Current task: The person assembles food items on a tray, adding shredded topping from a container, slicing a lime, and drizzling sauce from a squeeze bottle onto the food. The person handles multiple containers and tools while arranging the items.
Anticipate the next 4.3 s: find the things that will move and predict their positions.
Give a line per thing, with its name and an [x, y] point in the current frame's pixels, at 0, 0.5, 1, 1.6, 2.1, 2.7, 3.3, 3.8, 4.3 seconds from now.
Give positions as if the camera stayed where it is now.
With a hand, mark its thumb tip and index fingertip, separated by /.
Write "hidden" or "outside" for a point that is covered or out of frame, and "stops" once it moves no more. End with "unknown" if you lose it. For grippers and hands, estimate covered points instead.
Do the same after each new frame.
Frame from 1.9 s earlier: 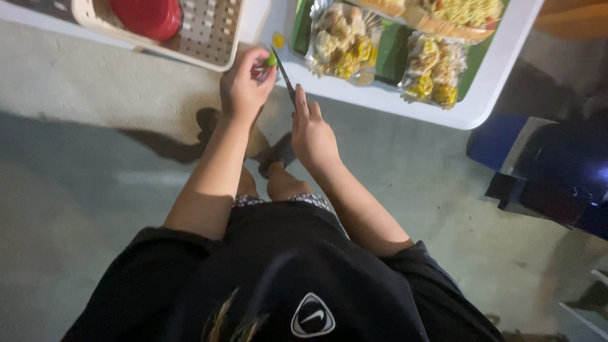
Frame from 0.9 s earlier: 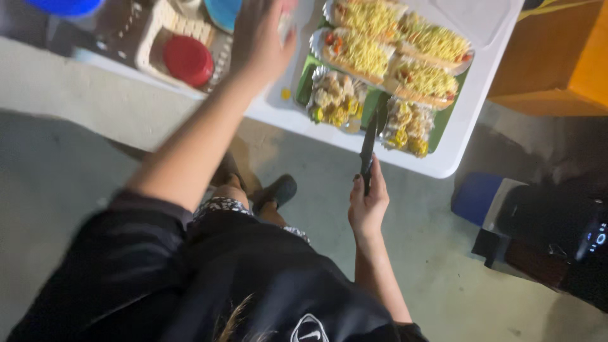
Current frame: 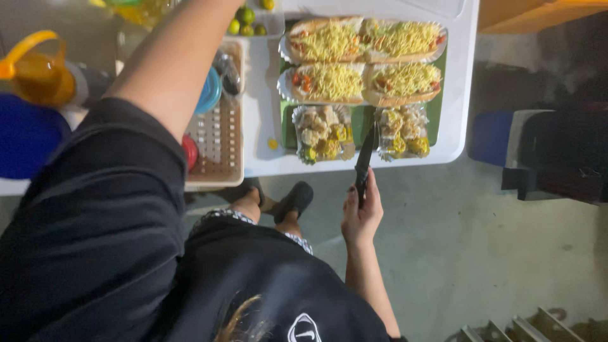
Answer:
black knife: [364, 163] [330, 155] [293, 167] [289, 168] [286, 163] [283, 162] [287, 168] hidden hidden
small green lime: hidden [281, 154] [279, 165] [275, 161] [276, 160] [275, 160] [274, 160] [381, 148] [395, 147]
right hand: [353, 190]/[368, 168] [332, 189]/[338, 160] [302, 190]/[299, 165] [303, 193]/[296, 170] [297, 190]/[291, 165] [298, 193]/[292, 169] [305, 200]/[297, 173] [302, 198]/[297, 188] [307, 195]/[305, 178]

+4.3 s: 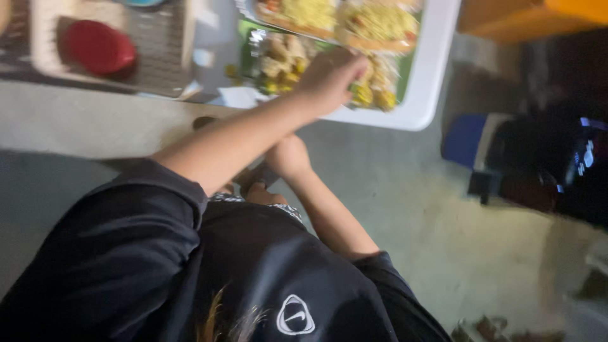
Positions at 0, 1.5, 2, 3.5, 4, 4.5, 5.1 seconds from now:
black knife: hidden hidden outside [52, 33] outside stops
plastic tub of chili sauce: outside outside outside outside [19, 57] [42, 78] outside
light blue round lid: [144, 2] [144, 2] [144, 2] outside outside outside [143, 9]
left hand: [349, 91]/[355, 76] outside [85, 54]/[65, 5] [54, 71]/[10, 17] outside/[89, 13] [3, 30]/[100, 29] outside
right hand: [263, 142]/[263, 124] [234, 32]/outside [181, 44]/[185, 3] [129, 35]/outside [67, 112]/outside [86, 82]/outside [145, 68]/[126, 32]

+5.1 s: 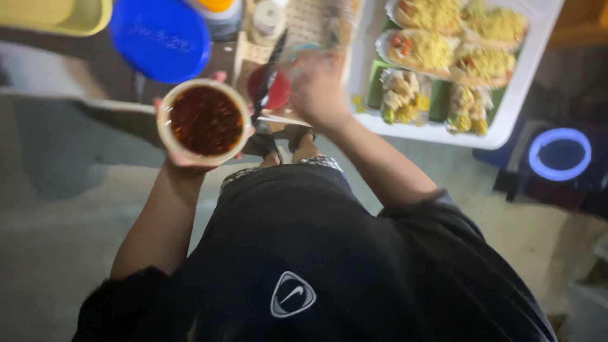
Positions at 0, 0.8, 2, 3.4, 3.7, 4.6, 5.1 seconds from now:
black knife: [268, 78] [374, 119] [589, 111] [485, 109] [527, 114] [516, 101] [465, 90]
plastic tub of chili sauce: [204, 122] [241, 125] [367, 114] [361, 138] [359, 140] [415, 120] [407, 106]
light blue round lid: [304, 55] [328, 76] stops
left hand: [151, 99]/[218, 85] [194, 97]/[269, 83] [336, 89]/[387, 78] [328, 114]/[384, 93] [328, 117]/[380, 96] [393, 95]/[427, 84] [379, 86]/[415, 80]
right hand: [290, 101]/[282, 72] [376, 144]/[379, 127] [599, 122]/outside [497, 114]/[500, 96] [543, 119]/[554, 101] [537, 102]/[534, 86] [485, 78]/[483, 70]

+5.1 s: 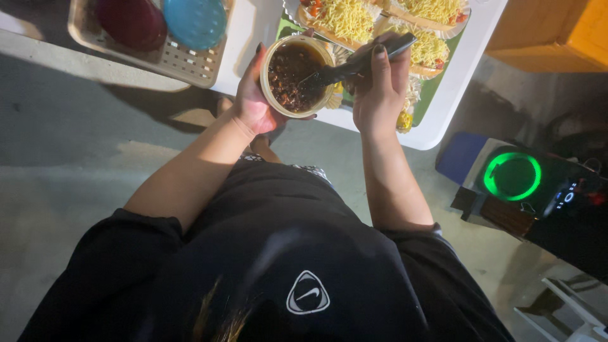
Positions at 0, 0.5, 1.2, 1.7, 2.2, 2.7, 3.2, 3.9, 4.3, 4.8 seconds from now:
black knife: [359, 63] [351, 65] [384, 71] [353, 88] [359, 68] [351, 66] [358, 58] [356, 79] [367, 72] [368, 58]
plastic tub of chili sauce: [296, 76] [297, 77] [255, 70] [260, 73] [289, 77] [291, 72] [286, 72] [261, 69] [290, 71] [305, 61]
left hand: [257, 43]/[309, 45] [257, 44]/[309, 47] [212, 40]/[268, 29] [216, 44]/[272, 32] [251, 43]/[304, 37] [254, 44]/[299, 44] [246, 42]/[297, 44] [218, 40]/[272, 22] [249, 38]/[298, 30] [268, 33]/[313, 30]
right hand: [382, 50]/[381, 40] [388, 47]/[383, 40] [422, 61]/[423, 54] [363, 90]/[372, 80] [380, 71]/[383, 53] [382, 52]/[379, 43] [406, 41]/[401, 35] [376, 80]/[383, 69] [385, 81]/[397, 61] [394, 45]/[394, 36]

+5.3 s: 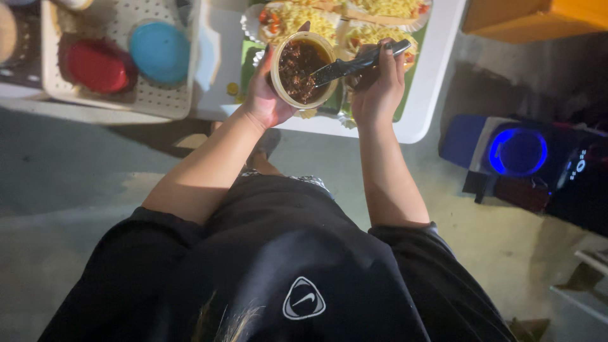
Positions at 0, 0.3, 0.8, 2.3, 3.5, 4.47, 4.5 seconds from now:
black knife: [359, 63] [379, 71] [410, 120] [386, 95] [418, 118] [395, 98] [393, 97]
plastic tub of chili sauce: [305, 70] [324, 75] [298, 74] [335, 83] [308, 79] [327, 92] [327, 91]
left hand: [267, 45]/[308, 33] [292, 46]/[334, 46] [265, 43]/[311, 36] [308, 56]/[342, 45] [279, 54]/[318, 41] [300, 61]/[337, 52] [300, 61]/[338, 52]
right hand: [391, 47]/[386, 42] [422, 59]/[416, 54] [449, 117]/[448, 113] [414, 90]/[414, 84] [457, 120]/[453, 115] [415, 108]/[425, 95] [414, 105]/[422, 93]

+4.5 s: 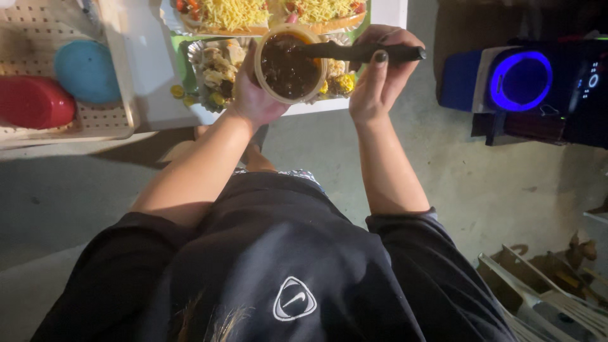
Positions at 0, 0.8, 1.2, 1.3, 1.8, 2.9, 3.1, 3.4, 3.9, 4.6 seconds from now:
black knife: [359, 52] [344, 60] [358, 51] [375, 53] [392, 78] [309, 33] [308, 30] [312, 21] [341, 36] [332, 74]
plastic tub of chili sauce: [291, 65] [291, 54] [287, 56] [278, 58] [222, 45] [248, 38] [248, 36] [249, 38] [201, 43] [186, 46]
left hand: [252, 38]/[292, 18] [249, 30]/[290, 8] [245, 35]/[287, 10] [236, 35]/[277, 11] [171, 33]/[236, 14] [199, 36]/outside [199, 34]/outside [200, 35]/outside [153, 45]/[204, 9] [131, 52]/[182, 6]
right hand: [383, 56]/[390, 40] [384, 50]/[382, 44] [404, 42]/[400, 38] [421, 47]/[416, 43] [427, 74]/[428, 70] [336, 19]/[337, 9] [341, 11]/[341, 2] outside [379, 17]/[380, 9] [331, 77]/[334, 68]

